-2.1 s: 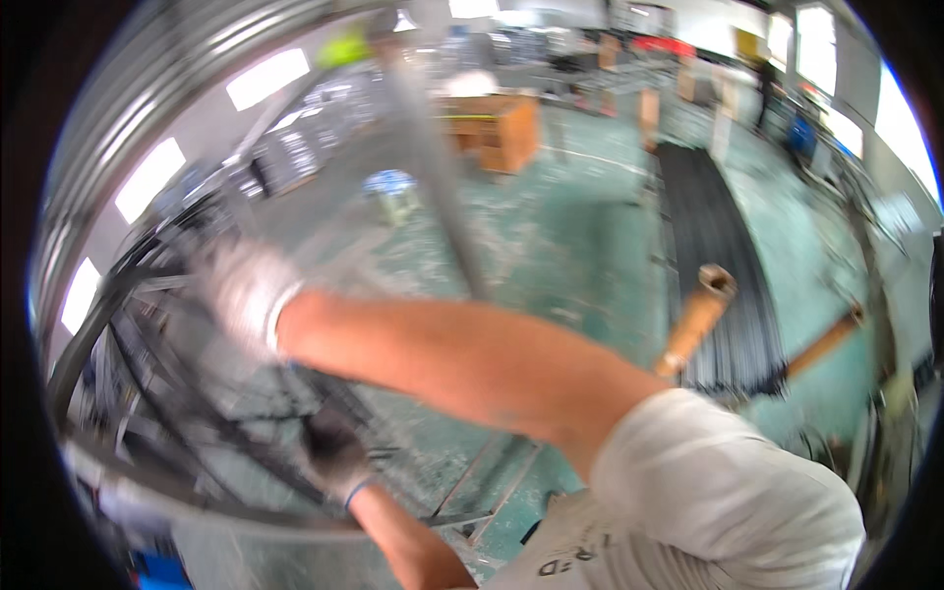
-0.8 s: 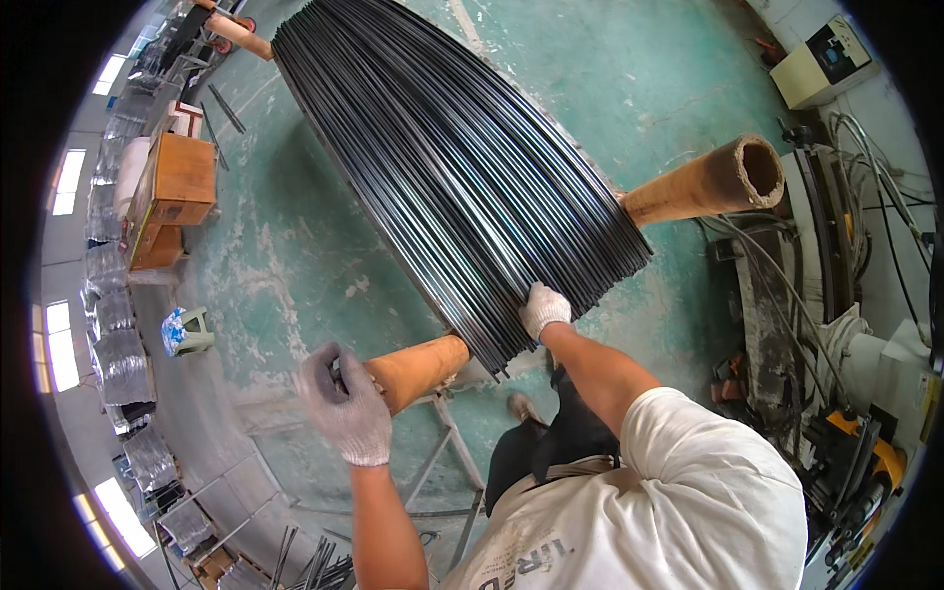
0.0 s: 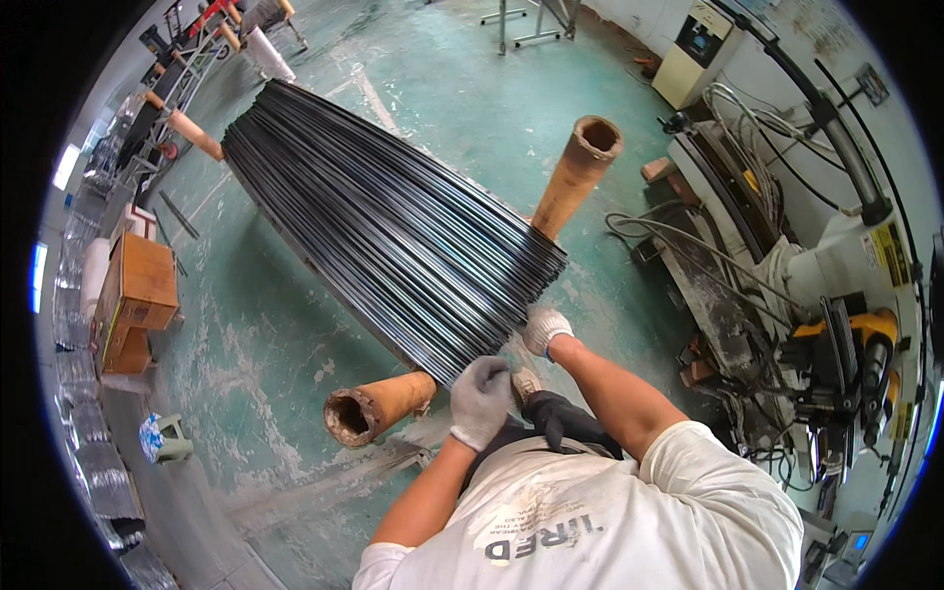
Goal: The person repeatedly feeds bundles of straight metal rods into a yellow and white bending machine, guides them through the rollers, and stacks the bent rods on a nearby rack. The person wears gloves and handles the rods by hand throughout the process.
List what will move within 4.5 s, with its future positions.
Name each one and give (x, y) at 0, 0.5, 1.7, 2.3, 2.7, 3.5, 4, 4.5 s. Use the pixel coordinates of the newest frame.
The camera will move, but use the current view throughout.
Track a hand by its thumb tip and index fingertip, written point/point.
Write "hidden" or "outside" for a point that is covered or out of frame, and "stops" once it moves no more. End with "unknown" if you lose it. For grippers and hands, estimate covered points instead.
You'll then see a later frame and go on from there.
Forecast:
bundle of dark metal rods: (420, 236) (510, 377) (818, 395) (850, 395) (842, 396) (843, 399) (831, 407) (866, 406)
left hand: (500, 372)/(498, 365) (466, 319)/(486, 327) (779, 177)/(782, 174) (787, 192)/(795, 190) (798, 219)/(803, 220) (808, 231)/(811, 239) (811, 233)/(813, 239) (794, 202)/(798, 208)
right hand: (519, 329)/(532, 321) (664, 523)/(673, 522) (814, 456)/(816, 450) (853, 420)/(852, 414) (850, 411)/(847, 400) (850, 416)/(843, 406) (799, 432)/(790, 427) (766, 426)/(758, 427)

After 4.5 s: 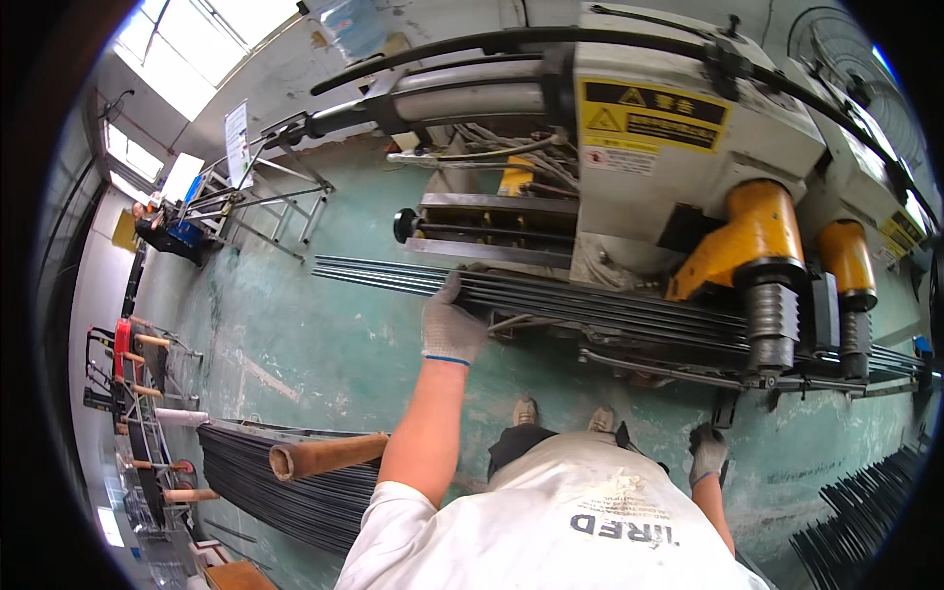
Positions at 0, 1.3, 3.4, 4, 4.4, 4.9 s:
bundle of dark metal rods: (808, 351) (812, 376) (787, 342) (751, 318) stops
left hand: (452, 273)/(470, 262) (325, 301)/(348, 286) (422, 98)/(470, 80) (881, 136)/(851, 95) (892, 155)/(867, 100) (897, 158)/(867, 103)
right hand: (707, 420)/(700, 426) (662, 428)/(662, 436) (792, 373)/(794, 362) (814, 328)/(809, 317) (809, 316)/(809, 306) (810, 316)/(809, 305)

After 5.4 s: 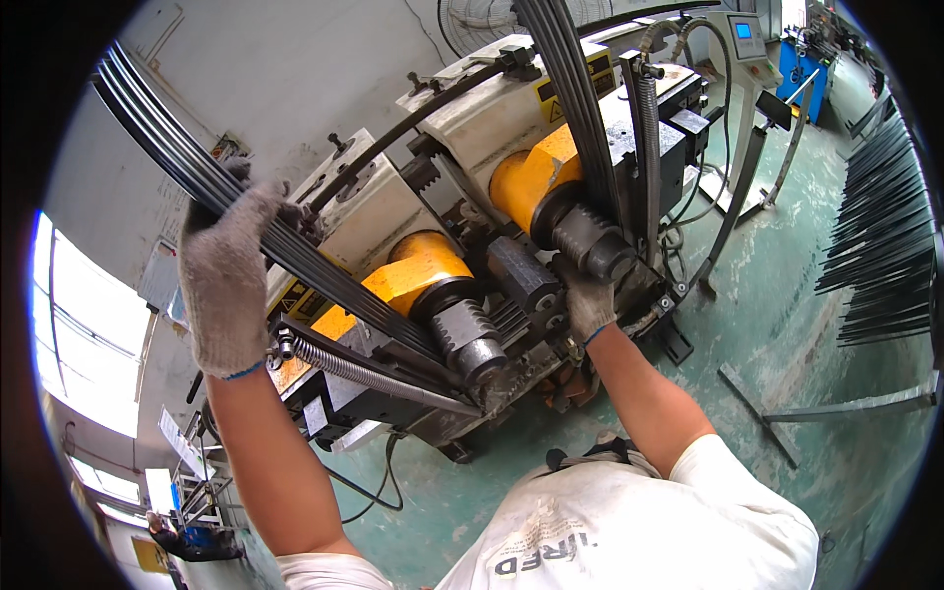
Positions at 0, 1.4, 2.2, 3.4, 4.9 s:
bundle of dark metal rods: (537, 310) (536, 309) (565, 401) hidden hidden
left hand: (262, 183)/(254, 174) (270, 248)/(267, 227) (277, 475)/(254, 437) unknown
right hand: (559, 260)/(561, 248) (559, 280)/(561, 268) (606, 314)/(605, 303) unknown

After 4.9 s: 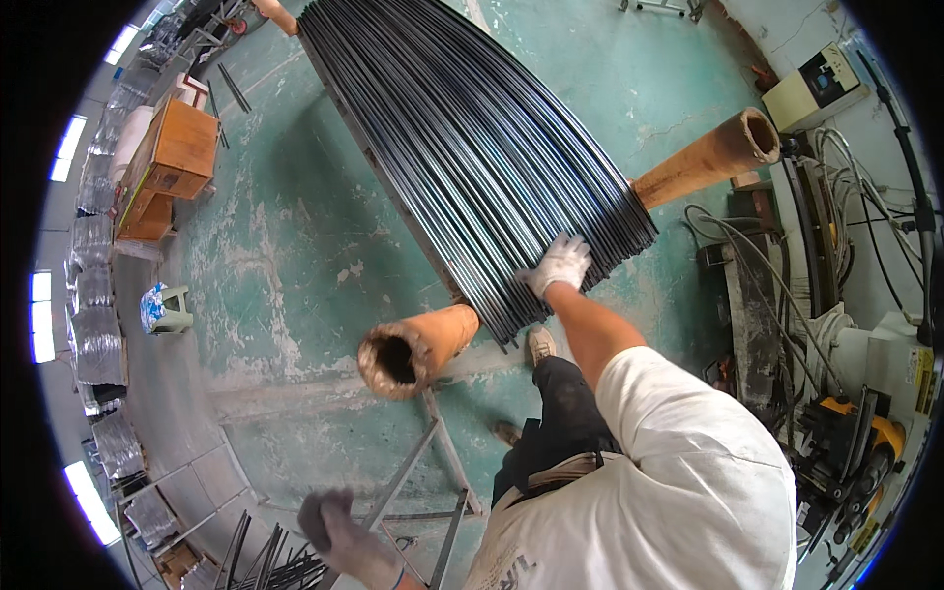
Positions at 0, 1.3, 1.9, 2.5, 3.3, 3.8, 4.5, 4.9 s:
bundle of dark metal rods: hidden (478, 150) (480, 153) (561, 312) (815, 491) (828, 496) (844, 478) (834, 481)
left hand: (320, 505)/(313, 497) (399, 291)/(390, 281) (500, 387)/(507, 377) (547, 267)/(564, 280) (889, 288)/(884, 283) (862, 216)/(864, 213) (873, 280)/(870, 289) (862, 245)/(862, 246)
right hand: (527, 274)/(570, 234) (539, 270)/(548, 266) (533, 269)/(547, 274) (654, 529)/(663, 528) (785, 524)/(792, 515) (820, 519)/(818, 515) (839, 490)/(839, 483) (832, 483)/(830, 482)

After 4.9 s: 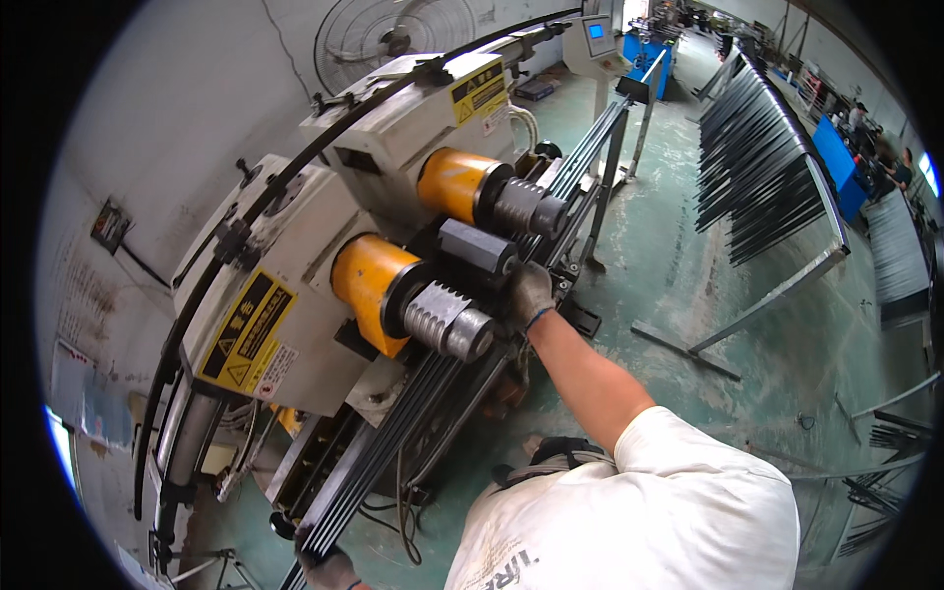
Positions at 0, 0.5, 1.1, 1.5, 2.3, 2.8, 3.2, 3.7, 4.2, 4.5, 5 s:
bundle of dark metal rods: (499, 283) (505, 290) (517, 289) (541, 273) (515, 253) (513, 257) (518, 261) (543, 250) (505, 271) stops
left hand: (307, 538)/(303, 527) (327, 489)/(334, 472) (319, 519)/(322, 504) (350, 483)/(355, 466) outside outside outside outside outside outside outside
right hand: (498, 273)/(497, 270) (509, 265)/(499, 271) (519, 254)/(505, 271) (526, 278)/(524, 276) (572, 377)/(573, 390) (561, 386)/(565, 396) (588, 392)/(591, 398) (544, 405)/(550, 407) (552, 367)/(550, 356) (563, 395)/(573, 391) (610, 394)/(620, 391)

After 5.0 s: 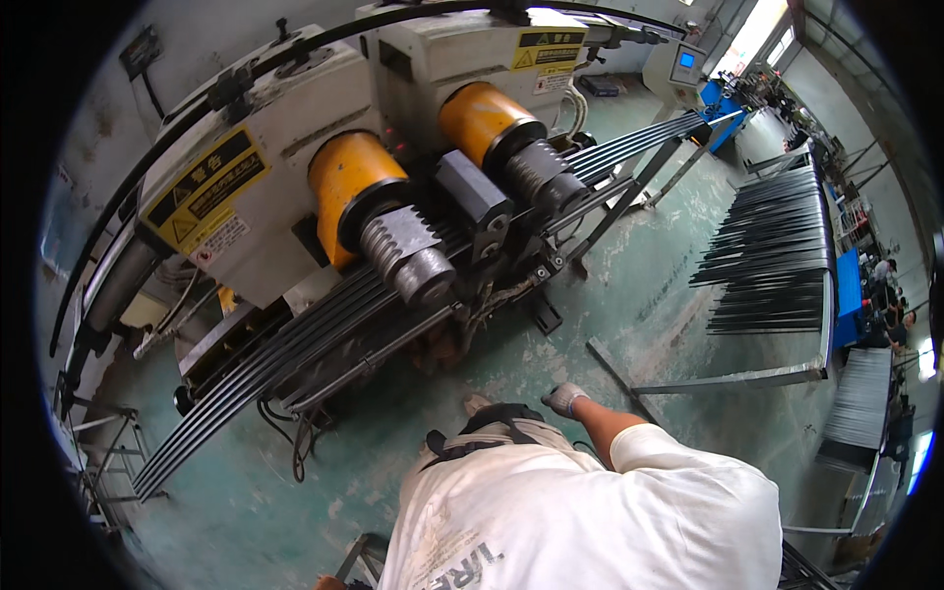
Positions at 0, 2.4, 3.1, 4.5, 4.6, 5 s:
bundle of dark metal rods: (487, 236) (476, 228) (511, 228) (516, 226) (518, 225) (519, 236)
left hand: outside outside outside (293, 51)/(240, 59) (291, 52)/(246, 58) (288, 49)/(258, 48)
right hand: (542, 398)/(553, 399) (478, 188)/(480, 175) (493, 191)/(486, 182) (480, 206)/(471, 200) (481, 207)/(472, 200) (480, 222)/(473, 216)

